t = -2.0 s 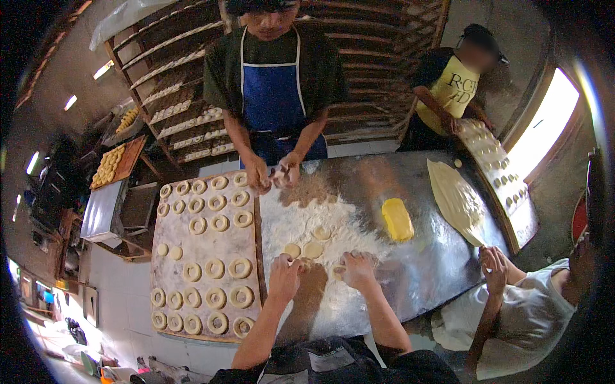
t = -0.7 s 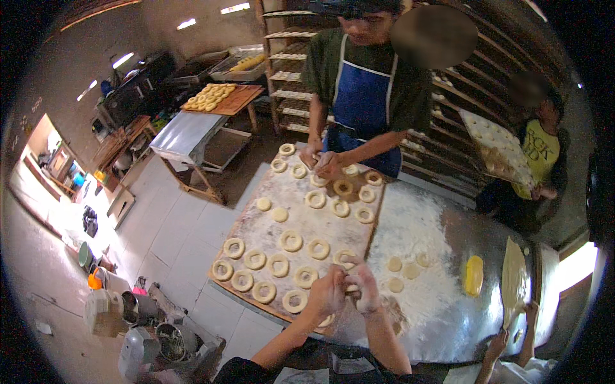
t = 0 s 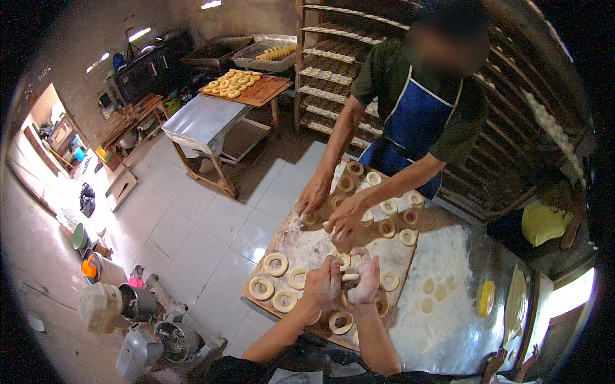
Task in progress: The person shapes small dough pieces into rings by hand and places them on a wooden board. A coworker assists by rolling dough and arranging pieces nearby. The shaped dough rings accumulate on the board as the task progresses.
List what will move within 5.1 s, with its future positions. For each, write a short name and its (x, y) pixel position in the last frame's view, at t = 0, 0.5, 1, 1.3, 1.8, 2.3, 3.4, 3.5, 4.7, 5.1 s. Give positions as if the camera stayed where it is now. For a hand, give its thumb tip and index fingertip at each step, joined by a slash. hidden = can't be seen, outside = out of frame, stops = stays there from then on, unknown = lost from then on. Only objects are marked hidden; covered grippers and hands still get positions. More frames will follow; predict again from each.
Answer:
dough piece: (350, 276) (329, 262) (312, 251) stops
dough piece: (428, 305) (428, 305) (428, 305) (427, 308) (427, 312) (435, 310) (345, 275) (339, 269) (289, 243) (291, 240)
left hand: (337, 264)/(337, 264) (331, 240)/(325, 233) (307, 253)/(300, 229) (305, 250)/(293, 229) (428, 313)/(421, 308) (424, 314)/(433, 301) (334, 263)/(330, 263) (326, 259)/(323, 259) (283, 238)/(274, 221) (404, 284)/(403, 278)
right hand: (362, 264)/(347, 248) (329, 230)/(333, 221) (316, 252)/(332, 227) (404, 274)/(414, 263) (427, 312)/(435, 302) (430, 314)/(437, 294) (362, 252)/(343, 243) (349, 250)/(335, 239) (346, 254)/(356, 238) (420, 288)/(425, 283)

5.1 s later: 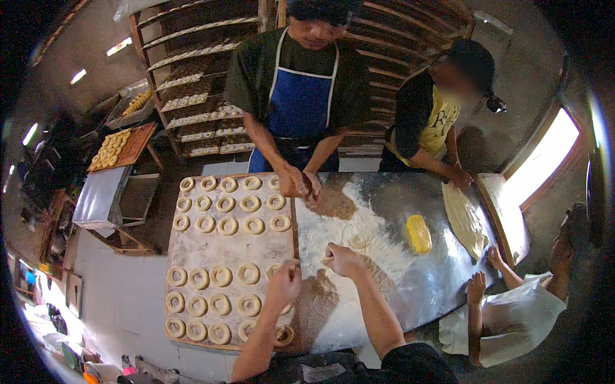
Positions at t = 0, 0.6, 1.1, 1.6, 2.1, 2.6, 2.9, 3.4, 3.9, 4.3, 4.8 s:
dough piece: (328, 260) (354, 275) (347, 283) (292, 281) (255, 262) (248, 234) (244, 247) stops
dough piece: (357, 241) (357, 241) (357, 241) (357, 241) (357, 241) (357, 241) (357, 241) (347, 247) (366, 257) (379, 265) (371, 272)
left hand: (296, 270)/(294, 264) (348, 281)/(345, 271) (329, 277)/(328, 273) (287, 276)/(287, 275) (246, 248)/(253, 251) (251, 226)/(247, 223) (242, 244)/(232, 229) (254, 252)/(236, 237) (359, 259)/(354, 258) (375, 270)/(371, 266) (366, 278)/(359, 259)
right hand: (328, 262)/(332, 255) (347, 266)/(355, 245) (340, 283)/(337, 267) (309, 275)/(287, 263) (276, 248)/(258, 234) (256, 222)/(267, 215) (259, 245)/(269, 218) (339, 248)/(345, 244) (362, 261)/(366, 243) (368, 270)/(373, 248) (381, 260)/(365, 249)

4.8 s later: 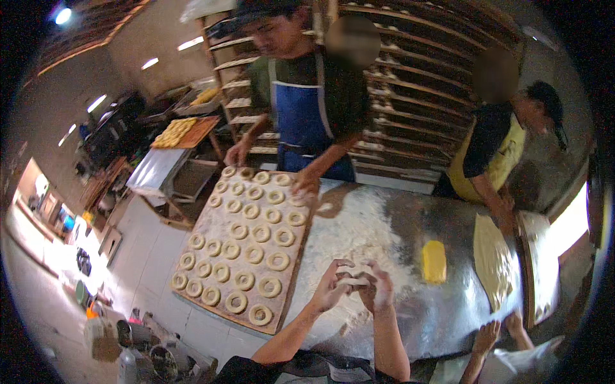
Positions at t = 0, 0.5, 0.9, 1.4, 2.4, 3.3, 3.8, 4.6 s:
dough piece: (355, 280) (276, 259) (233, 238) (219, 211) (216, 222) stops
left hand: (352, 286)/(351, 266) (277, 251)/(279, 251) (233, 230)/(236, 231) (224, 206)/(223, 205) (213, 255)/(212, 247) (234, 338)/(233, 332) (238, 378)/(239, 381) (213, 358)/(213, 356)
right hand: (374, 273)/(364, 260) (289, 254)/(282, 241) (247, 223)/(247, 220) (225, 205)/(239, 200) (362, 249)/(381, 235) (312, 291)/(310, 275) (384, 318)/(391, 309) (354, 348)/(359, 340)

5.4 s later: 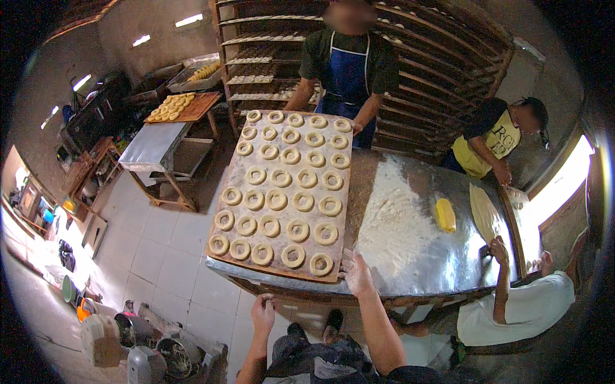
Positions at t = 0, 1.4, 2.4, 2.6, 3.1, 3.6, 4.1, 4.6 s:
dough piece: hidden (299, 256) (373, 229) (385, 242) (399, 236) (379, 244) (351, 271) (326, 266)
dough piece: hidden (315, 266) (398, 238) hidden hidden hidden (381, 230) (381, 230)
left hand: (268, 300)/(272, 297) (299, 261)/(299, 254) (376, 231)/(378, 223) (387, 242)/(384, 237) (400, 240)/(394, 232) (371, 250)/(372, 234) (337, 258)/(335, 257) (325, 261)/(323, 257)
right hand: (358, 250)/(343, 250) (315, 278)/(318, 267) (401, 235)/(406, 227) (394, 240)/(396, 233) (403, 241)/(403, 226) (380, 241)/(381, 222) (355, 250)/(341, 247) (336, 261)/(327, 248)

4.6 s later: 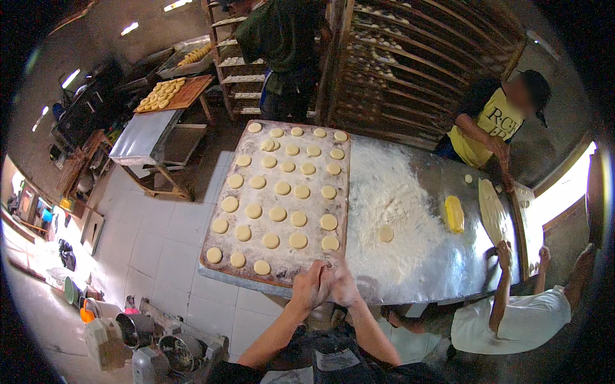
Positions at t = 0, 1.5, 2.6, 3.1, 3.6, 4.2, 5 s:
dough piece: (298, 241) (290, 241) (382, 232) (400, 227) (390, 236) (357, 249) hidden
dough piece: (330, 244) (325, 246) (393, 223) hidden hidden hidden (383, 235)
left hand: (326, 270)/(324, 265) (293, 244)/(292, 236) (379, 237)/(378, 228) (408, 231)/(401, 225) (386, 235)/(379, 221) (343, 240)/(341, 231) (326, 225)/(318, 213)
right hand: (338, 271)/(328, 254) (322, 247)/(328, 231) (389, 224)/(394, 213) (404, 228)/(408, 205) (407, 222)/(392, 218) (369, 232)/(354, 217) (341, 222)/(353, 218)

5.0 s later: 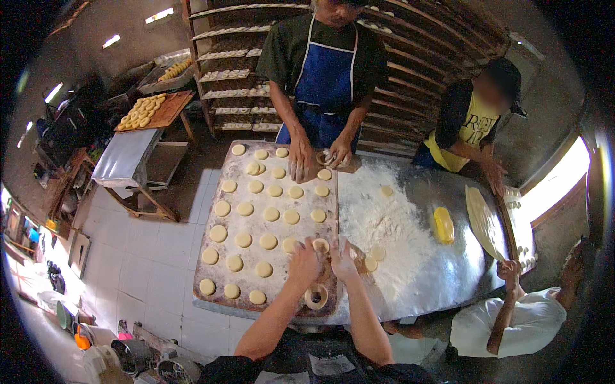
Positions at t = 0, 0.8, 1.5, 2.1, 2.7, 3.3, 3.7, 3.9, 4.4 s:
dough piece: (289, 246) (285, 241) (382, 236) (398, 246) (371, 261) (343, 258) (330, 242) (327, 239) (323, 234)
dough piece: (321, 245) (317, 242) (391, 236) hidden hidden hidden hidden hidden hidden
left hand: (318, 249)/(309, 238) (288, 249)/(284, 240) (371, 237)/(373, 229) (386, 255)/(387, 242) (357, 255)/(353, 254) (332, 251)/(329, 245) (330, 243)/(327, 238) (328, 232)/(325, 227) (306, 239)/(300, 220)
right hand: (332, 245)/(343, 239) (314, 249)/(319, 240) (386, 236)/(389, 229) (383, 242)/(386, 226) (385, 245)/(362, 235) (356, 242)/(339, 236) (338, 246)/(339, 227) (336, 229)/(333, 220) (322, 242)/(343, 221)

